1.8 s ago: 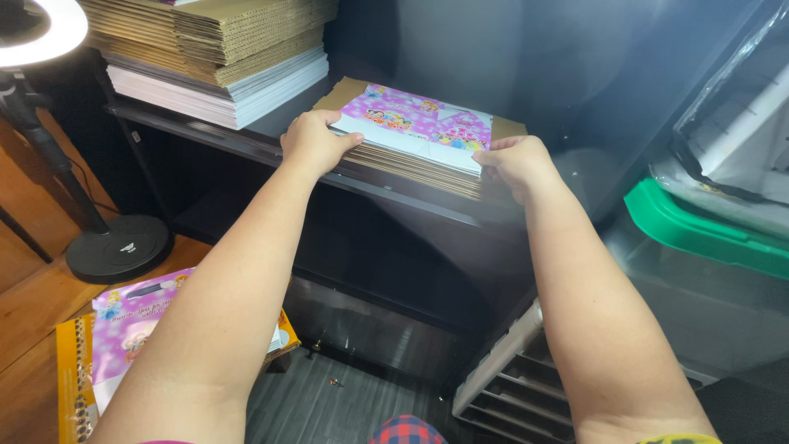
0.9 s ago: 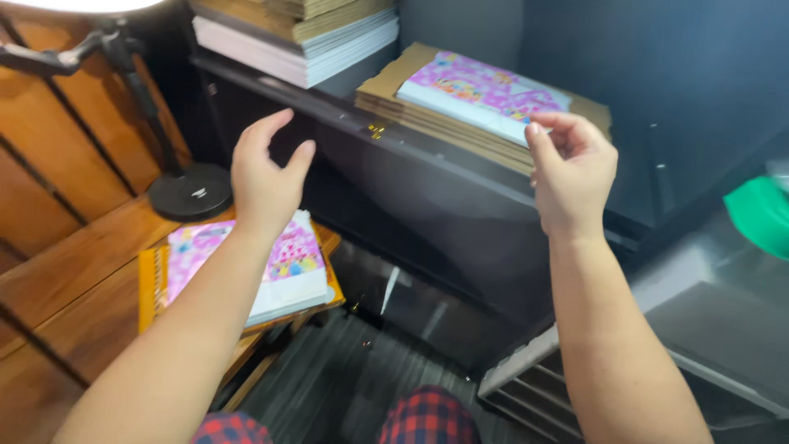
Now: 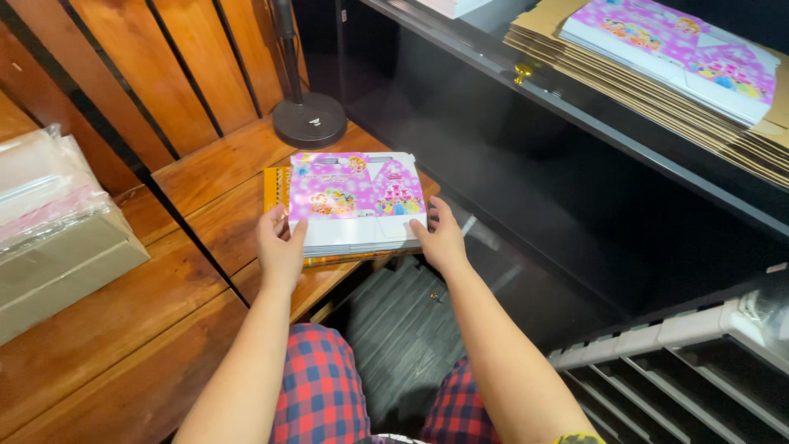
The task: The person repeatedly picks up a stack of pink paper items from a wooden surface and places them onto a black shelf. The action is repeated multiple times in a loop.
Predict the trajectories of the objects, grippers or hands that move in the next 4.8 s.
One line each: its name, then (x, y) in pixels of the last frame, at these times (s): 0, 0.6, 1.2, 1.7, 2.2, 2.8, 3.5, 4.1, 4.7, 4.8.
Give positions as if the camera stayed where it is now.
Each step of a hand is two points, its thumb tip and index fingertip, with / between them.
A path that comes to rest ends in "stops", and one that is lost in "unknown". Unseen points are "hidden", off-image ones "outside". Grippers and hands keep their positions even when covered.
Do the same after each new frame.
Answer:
flat pink princess gift box: (357, 197) (346, 196) (345, 195) (346, 191) (348, 191) (348, 173) (423, 125) (655, 29) outside (710, 5)
left hand: (305, 222)/(280, 207) (307, 231)/(286, 212) (299, 223)/(284, 211) (298, 220)/(283, 202) (302, 214)/(282, 198) (295, 210)/(276, 192) (327, 171)/(306, 142) (521, 64)/(490, 26) (620, 16)/outside (615, 28)/outside
right hand: (411, 222)/(433, 200) (404, 220)/(424, 198) (401, 218)/(417, 200) (398, 224)/(416, 200) (399, 223)/(418, 199) (420, 206)/(429, 186) (522, 172)/(529, 146) (748, 118)/(770, 89) outside (785, 74)/outside

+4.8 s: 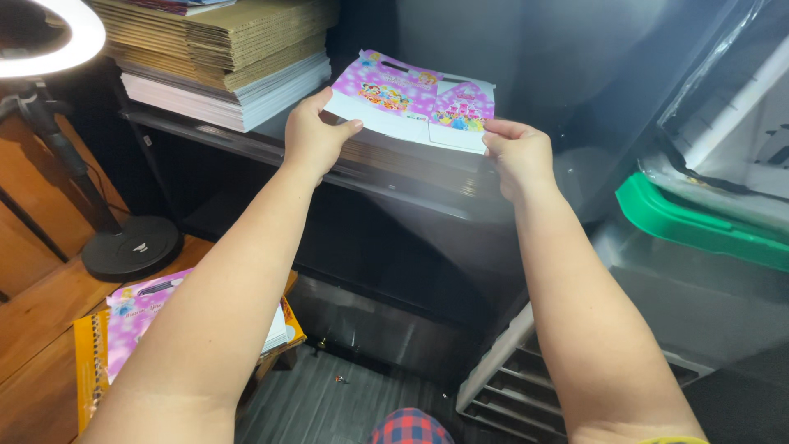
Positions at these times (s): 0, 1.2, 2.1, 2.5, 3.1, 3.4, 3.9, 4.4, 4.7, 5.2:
flat pink princess gift box: (413, 102) (412, 129) (415, 132) stops
flat pink princess gift box: (154, 317) (154, 317) (154, 317) (154, 317) (154, 317) (154, 317) (138, 339) (131, 340) stops
left hand: (361, 124)/(327, 94) (362, 142)/(339, 121) (363, 145)/(341, 125) (310, 185)/(293, 165) (114, 371)/(98, 364) (113, 379)/(90, 372) (121, 375)/(102, 368) (117, 374)/(106, 364) (114, 363)/(104, 355) (125, 361)/(98, 355)
right hand: (482, 137)/(486, 125) (480, 160)/(479, 153) (483, 152)/(481, 150) (486, 136)/(483, 126) (317, 274)/(316, 265) (271, 324)/(278, 304) (250, 329)/(271, 304) (244, 328)/(270, 304) stops

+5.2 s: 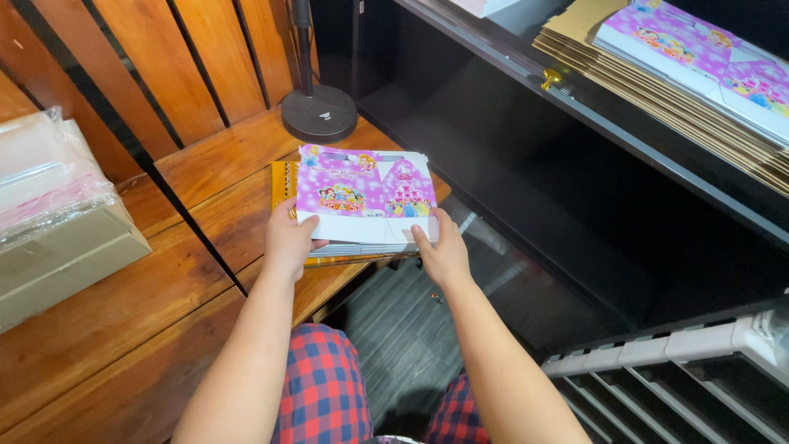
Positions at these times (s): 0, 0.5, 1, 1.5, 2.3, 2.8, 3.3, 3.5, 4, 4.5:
flat pink princess gift box: (366, 195) (362, 184) (363, 177) (488, 101) outside (766, 14) (728, 51) (722, 54) (717, 57) (712, 58)
left hand: (315, 213)/(294, 200) (309, 215)/(286, 194) (302, 213)/(279, 190) (379, 174)/(350, 117) outside (666, 38)/outside (657, 56)/(622, 13) (654, 60)/(620, 16) (642, 64)/(610, 25) (641, 64)/(609, 30)
right hand: (412, 224)/(434, 209) (420, 222)/(440, 206) (436, 213)/(444, 192) (584, 168)/(596, 139) outside outside outside outside outside outside

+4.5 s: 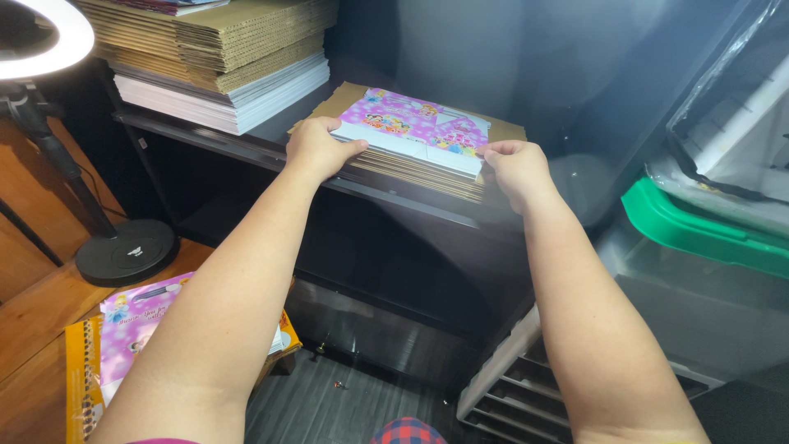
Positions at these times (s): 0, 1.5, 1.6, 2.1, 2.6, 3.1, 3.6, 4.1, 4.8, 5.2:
flat pink princess gift box: (413, 130) (429, 132) stops
flat pink princess gift box: (148, 331) (148, 331) (148, 331) (148, 331) (123, 347) (122, 341) (129, 338) (137, 321) (118, 300) (204, 178)
left hand: (363, 145)/(337, 125) (112, 374)/(95, 365) (109, 372)/(89, 367) (115, 378)/(92, 371) (113, 378)/(92, 367) (105, 374)/(85, 359) (116, 370)/(74, 361) (112, 374)/(76, 354) (84, 366)/(38, 337) (130, 267)/(82, 230)
right hand: (486, 154)/(479, 151) (293, 312)/(294, 302) (278, 322)/(285, 304) (239, 332)/(266, 305) (234, 332)/(263, 304) (231, 334)/(262, 305) (230, 335)/(263, 305) (254, 319)/(275, 298) (268, 292)/(269, 271) (364, 216)/(371, 193)

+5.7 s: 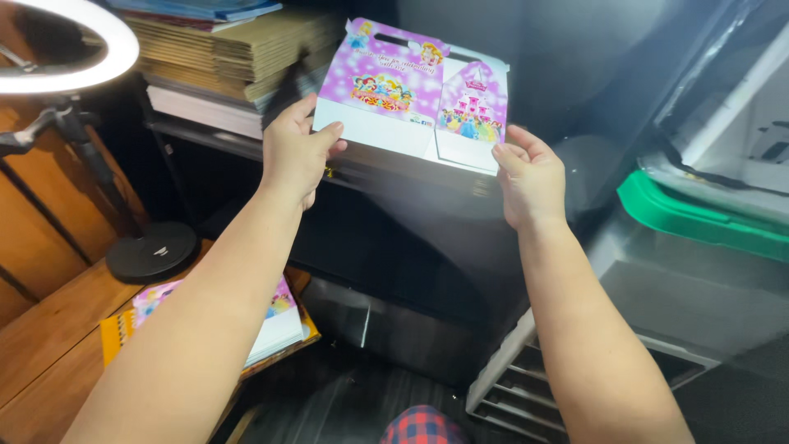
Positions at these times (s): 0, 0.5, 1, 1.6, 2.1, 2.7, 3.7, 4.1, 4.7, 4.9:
flat pink princess gift box: (414, 99) (430, 112) (426, 129) (423, 130) (423, 132) stops
flat pink princess gift box: (216, 323) (216, 323) (216, 323) (216, 323) (216, 323) (216, 323) (216, 323) (216, 323) (167, 331) (164, 331)
left hand: (340, 122)/(314, 96) (389, 133)/(352, 102) (377, 140)/(350, 113) (377, 142)/(352, 121) (374, 144)/(353, 125) (306, 225)/(294, 203) (154, 371)/(124, 361) (151, 370)/(126, 360) (166, 369)/(151, 354) (157, 367)/(132, 350)
right hand: (490, 146)/(508, 127) (494, 138)/(506, 128) (485, 145)/(494, 140) (489, 157)/(493, 151) (490, 160)/(491, 154) (462, 156)/(464, 145) (267, 327)/(288, 297) (259, 326)/(286, 300) stops

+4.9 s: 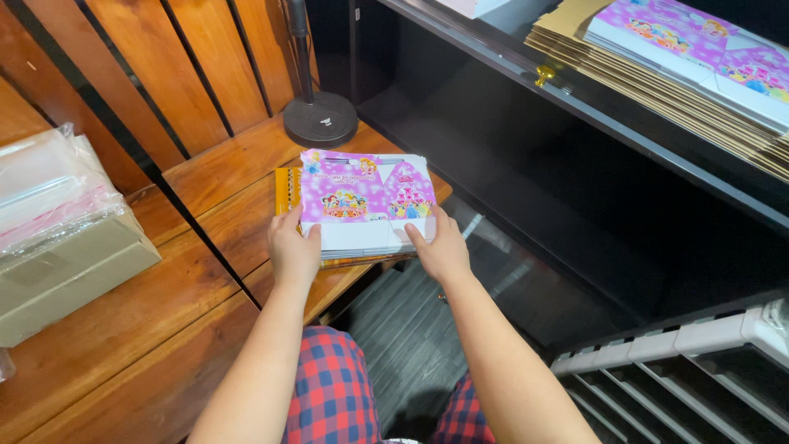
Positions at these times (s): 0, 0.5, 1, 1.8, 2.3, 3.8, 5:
flat pink princess gift box: (366, 201) (366, 199) (367, 198) (369, 188) (383, 170) outside (743, 43)
left hand: (316, 227)/(301, 206) (317, 224)/(304, 207) (316, 218)/(301, 203) (315, 217)/(293, 191) (312, 203)/(288, 173) (660, 16)/outside (627, 52)/(599, 19)
right hand: (407, 224)/(434, 208) (406, 225)/(434, 208) (405, 224)/(434, 208) (433, 212)/(446, 197) (458, 198)/(462, 178) outside outside

